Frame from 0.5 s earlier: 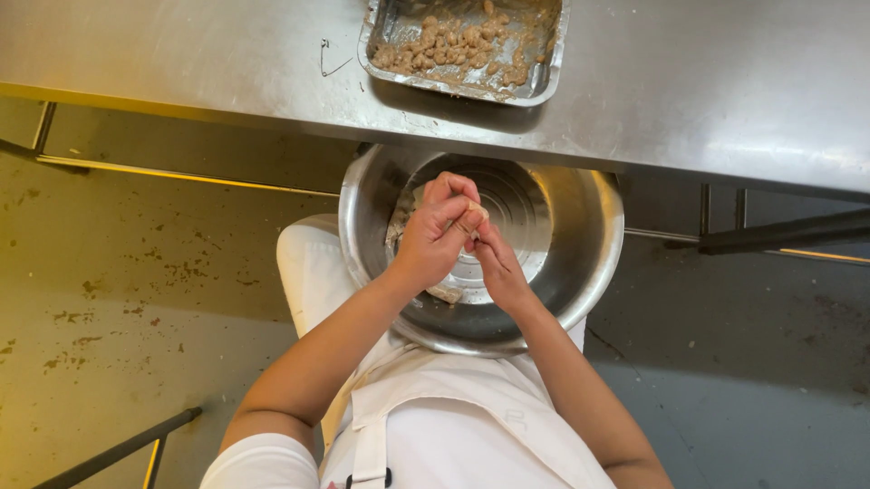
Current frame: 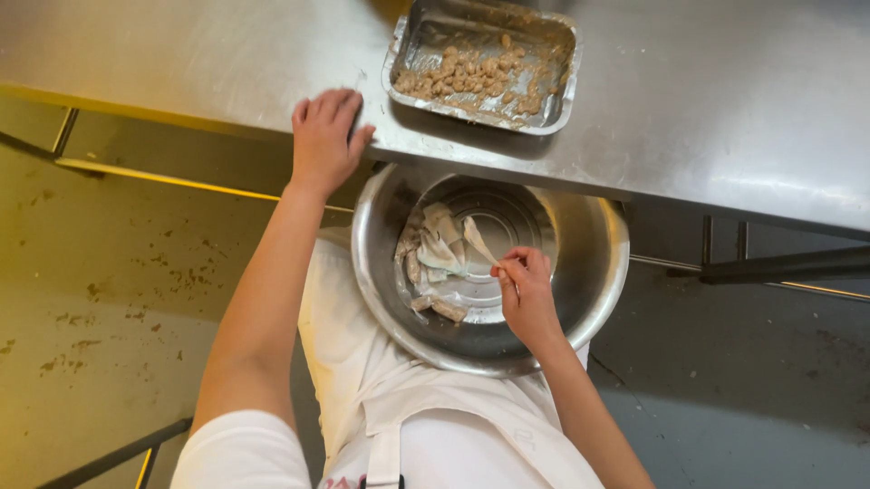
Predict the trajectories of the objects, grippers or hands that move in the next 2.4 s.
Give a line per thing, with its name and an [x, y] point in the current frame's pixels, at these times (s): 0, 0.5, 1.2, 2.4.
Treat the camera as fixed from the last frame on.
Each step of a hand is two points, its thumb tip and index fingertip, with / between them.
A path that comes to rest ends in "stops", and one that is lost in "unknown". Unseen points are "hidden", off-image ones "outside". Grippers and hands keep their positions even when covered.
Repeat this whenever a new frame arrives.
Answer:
partly stuffed sausage casing: [489, 258] [506, 245] [515, 242] [489, 250]
left hand: [372, 126]/[360, 98] [490, 231]/[489, 238] [388, 108]/[393, 80] [476, 258]/[477, 224]
right hand: [502, 268]/[493, 273] [513, 235]/[509, 233] [512, 246]/[499, 253] [507, 262]/[505, 268]

